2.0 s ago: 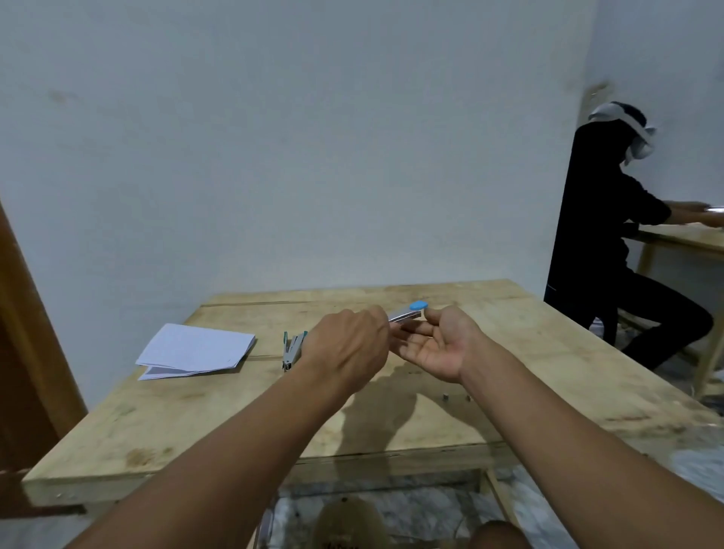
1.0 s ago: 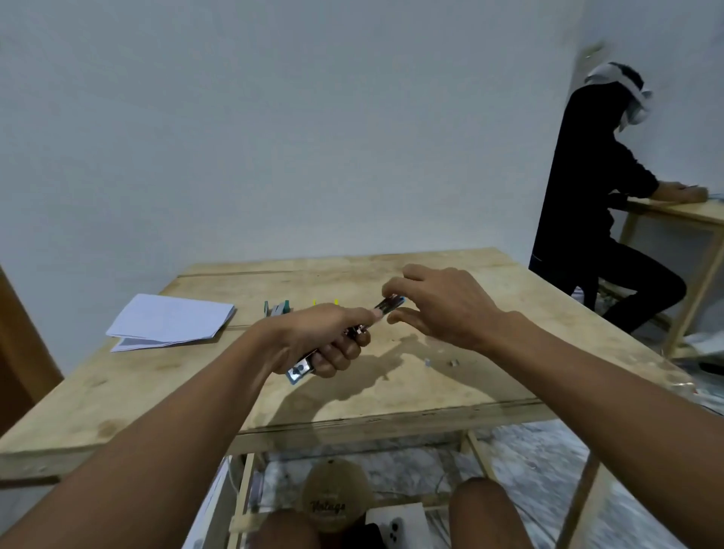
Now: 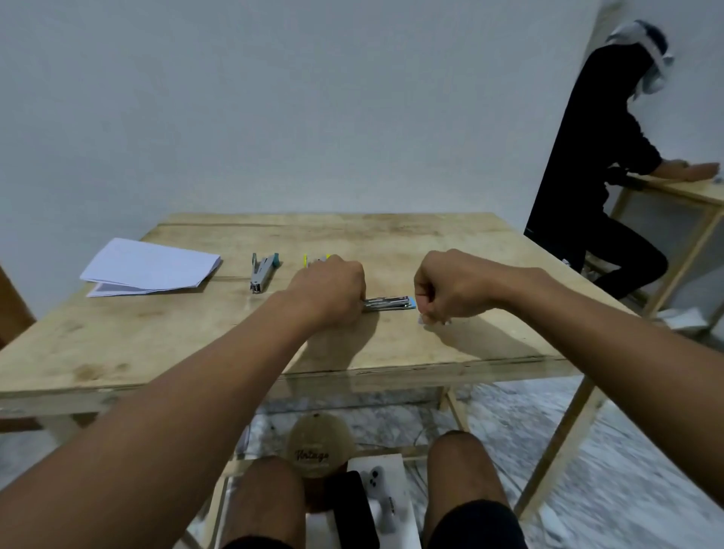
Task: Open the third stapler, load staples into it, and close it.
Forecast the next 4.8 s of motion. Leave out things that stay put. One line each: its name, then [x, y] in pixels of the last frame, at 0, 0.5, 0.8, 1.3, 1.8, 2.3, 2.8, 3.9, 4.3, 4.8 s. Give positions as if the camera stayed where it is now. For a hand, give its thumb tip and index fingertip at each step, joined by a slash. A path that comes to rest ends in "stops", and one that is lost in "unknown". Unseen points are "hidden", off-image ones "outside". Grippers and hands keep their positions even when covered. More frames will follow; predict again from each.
blue-tipped metal stapler: [373, 304] [401, 305] [359, 298] stops
small green and blue staple box: [430, 320] [444, 292] [460, 289] [457, 291] [451, 290] [445, 286] [453, 285] stops
short strip of staples: hidden hidden hidden hidden [439, 267] hidden hidden hidden [360, 247] [378, 256]
left hand: [360, 297]/[361, 296] [385, 294]/[385, 276] [439, 288]/[423, 267] [440, 283]/[443, 278] [430, 267]/[435, 247] [424, 265]/[422, 269] [436, 285]/[412, 273] [398, 255]/[390, 257] [350, 248]/[350, 250] [360, 253]/[362, 253]
right hand: [429, 308]/[431, 316] [460, 286]/[453, 287] [487, 278]/[473, 281] [466, 285]/[458, 284] [465, 285]/[457, 284] [460, 289]/[455, 284] [466, 289]/[454, 281] [442, 277]/[441, 266] [380, 251]/[377, 241] [384, 257]/[380, 255]

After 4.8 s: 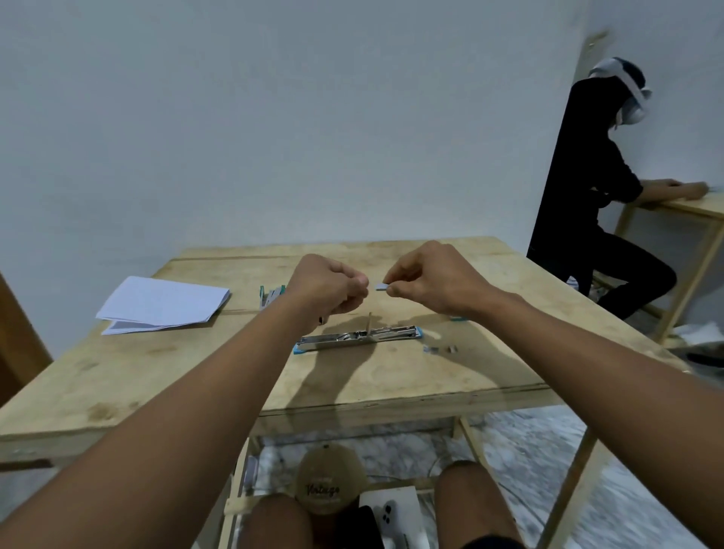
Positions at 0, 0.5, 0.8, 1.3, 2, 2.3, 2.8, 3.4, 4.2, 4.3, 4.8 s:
blue-tipped metal stapler: [358, 338] [368, 341] [362, 341] [359, 342] [358, 343] [356, 343] [356, 344] [354, 345] [369, 329] [369, 326] [366, 315]
short strip of staples: [381, 288] [386, 327] [383, 329] [382, 330] [384, 330] [383, 328] [381, 331] [376, 333] hidden hidden hidden
left hand: [364, 285]/[365, 285] [366, 327]/[369, 315] [368, 328]/[362, 312] [367, 331]/[359, 311] [367, 330]/[358, 311] [366, 331]/[357, 311] [366, 330]/[356, 311] [364, 330]/[355, 311] [364, 320]/[348, 320] [364, 322]/[352, 330] [349, 318]/[348, 329]
right hand: [387, 288]/[383, 286] [396, 327]/[389, 326] [392, 329]/[385, 329] [390, 329]/[384, 328] [396, 321]/[392, 324] [392, 328]/[381, 321] [392, 327]/[379, 325] [388, 330]/[377, 329] [395, 322]/[392, 319] [390, 324]/[388, 315] [385, 294]/[385, 297]

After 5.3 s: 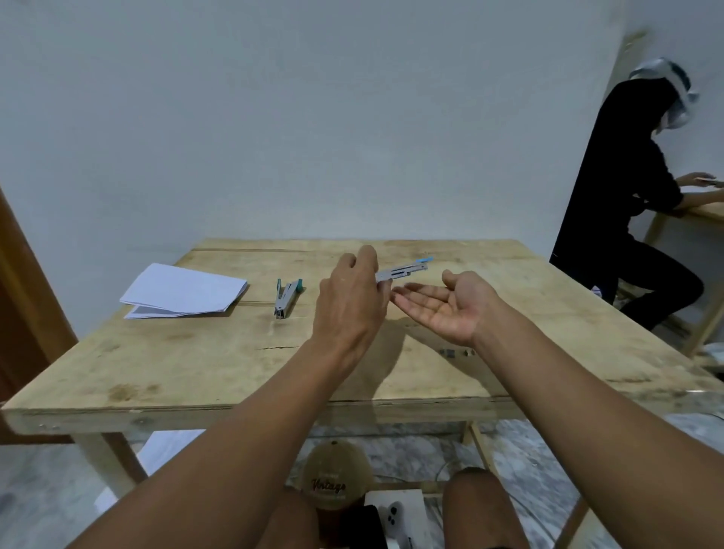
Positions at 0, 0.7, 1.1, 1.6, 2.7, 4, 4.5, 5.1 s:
blue-tipped metal stapler: [390, 274] [395, 291] [390, 310] [373, 325] [371, 324] [365, 326] stops
short strip of staples: hidden hidden hidden [395, 300] [398, 304] [390, 313] [386, 315] hidden
left hand: [385, 276]/[374, 273] [388, 292]/[395, 292] [396, 308]/[399, 317] [382, 310]/[389, 320] [382, 313]/[388, 321] [373, 313]/[384, 326] [369, 316]/[380, 336] [371, 311]/[381, 325]
right hand: [436, 275]/[402, 290] [428, 286]/[417, 285] [419, 291]/[420, 282] [410, 297]/[395, 298] [404, 298]/[398, 293] [430, 305]/[396, 301] [434, 310]/[391, 306] [411, 295]/[409, 289]

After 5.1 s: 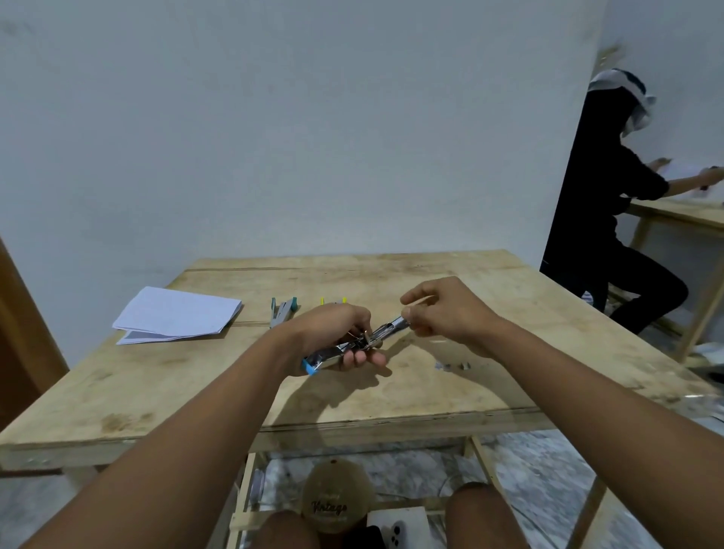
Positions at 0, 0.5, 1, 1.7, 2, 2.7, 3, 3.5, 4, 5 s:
left hand: [366, 328]/[376, 342] [386, 310]/[397, 334] [390, 310]/[398, 317] [381, 310]/[378, 313] [377, 310]/[381, 340] [361, 327]/[370, 322] [364, 324]/[371, 320] [364, 322]/[372, 325] [361, 319]/[374, 319] [368, 326]/[387, 325]
right hand: [405, 311]/[403, 304] [415, 309]/[412, 306] [418, 304]/[415, 302] [406, 300]/[403, 297] [400, 301]/[399, 297] [375, 307]/[371, 307] [376, 299]/[372, 303] [378, 304]/[379, 307] [378, 302]/[380, 316] [402, 284]/[394, 282]

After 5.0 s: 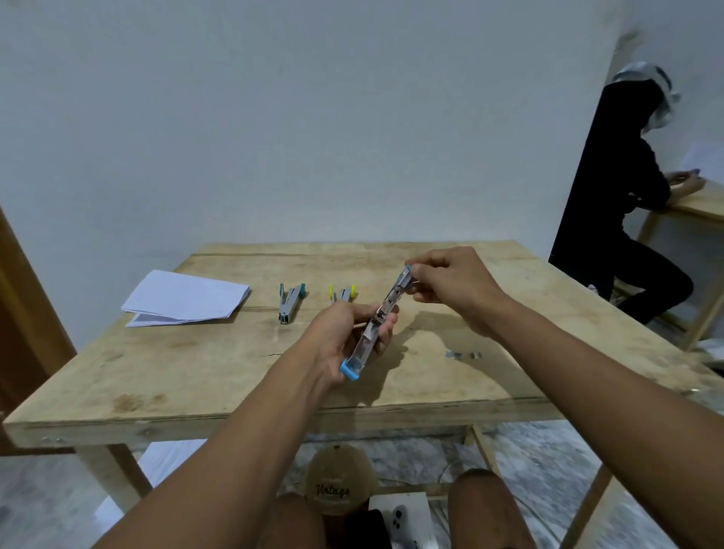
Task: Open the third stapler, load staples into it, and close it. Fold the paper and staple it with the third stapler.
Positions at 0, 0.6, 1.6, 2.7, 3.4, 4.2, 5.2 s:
blue-tipped metal stapler: [378, 320] [381, 294] [255, 236] [317, 224] [343, 220] [317, 219] [292, 240]
folded white paper: [185, 298] [185, 298] [185, 298] [258, 228] [248, 209] [219, 203] [233, 212]
left hand: [379, 312]/[398, 312] [367, 301]/[375, 294] [212, 301]/[198, 277] [236, 240]/[243, 224] [251, 221]/[249, 208] [235, 225]/[230, 225] [239, 234]/[234, 229]
right hand: [415, 271]/[406, 269] [396, 276]/[401, 256] [245, 260]/[257, 254] [285, 230]/[283, 218] [288, 204]/[292, 218] [267, 230]/[276, 231] [267, 232]/[264, 252]

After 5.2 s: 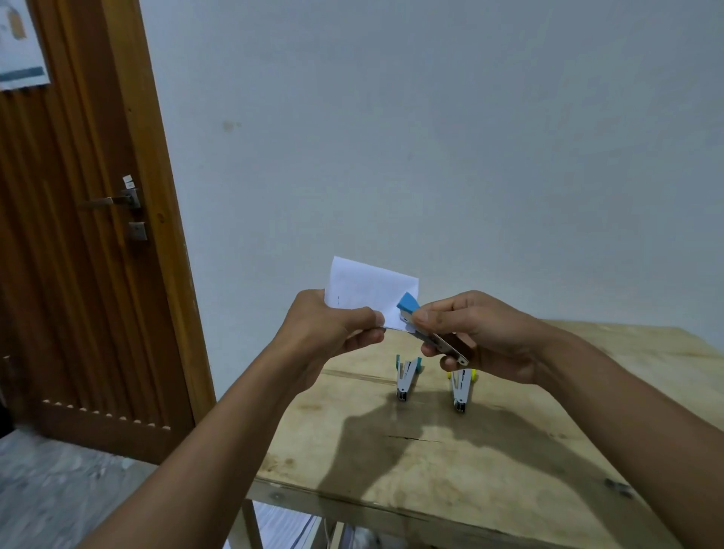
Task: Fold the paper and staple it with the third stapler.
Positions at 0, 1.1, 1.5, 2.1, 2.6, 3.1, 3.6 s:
blue-tipped metal stapler: [432, 329] [467, 316] [389, 331] [353, 353] [430, 313] [524, 369] [523, 399]
folded white paper: [372, 293] [359, 292] [343, 343] [331, 364] stops
left hand: [379, 317]/[372, 310] [337, 292]/[343, 301] [313, 347]/[310, 342] [314, 362]/[302, 359] [444, 357]/[429, 355] [530, 391]/[529, 394] [536, 403]/[532, 423]
right hand: [410, 321]/[402, 337] [411, 305]/[435, 311] [363, 357]/[374, 351] [354, 370]/[364, 356] [403, 296]/[420, 307] [521, 359]/[533, 360] [524, 392]/[536, 395]

